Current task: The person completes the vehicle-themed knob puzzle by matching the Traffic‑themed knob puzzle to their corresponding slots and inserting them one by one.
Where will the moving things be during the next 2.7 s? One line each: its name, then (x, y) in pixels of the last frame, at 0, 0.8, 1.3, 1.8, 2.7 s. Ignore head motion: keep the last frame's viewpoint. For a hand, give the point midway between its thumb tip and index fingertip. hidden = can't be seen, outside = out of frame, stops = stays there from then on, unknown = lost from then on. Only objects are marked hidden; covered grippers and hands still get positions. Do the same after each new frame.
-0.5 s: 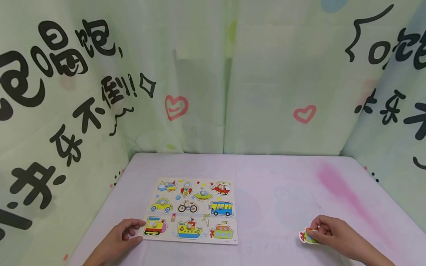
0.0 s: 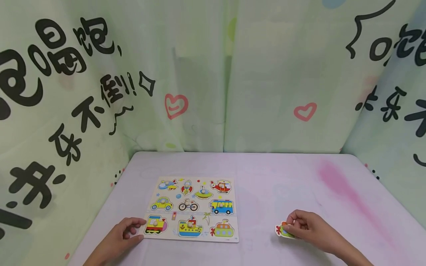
green submarine puzzle piece: (287, 231) (246, 230) (227, 231) (220, 231) (223, 231)
right hand: (291, 225) (249, 223) (231, 226) (225, 227) (250, 210)

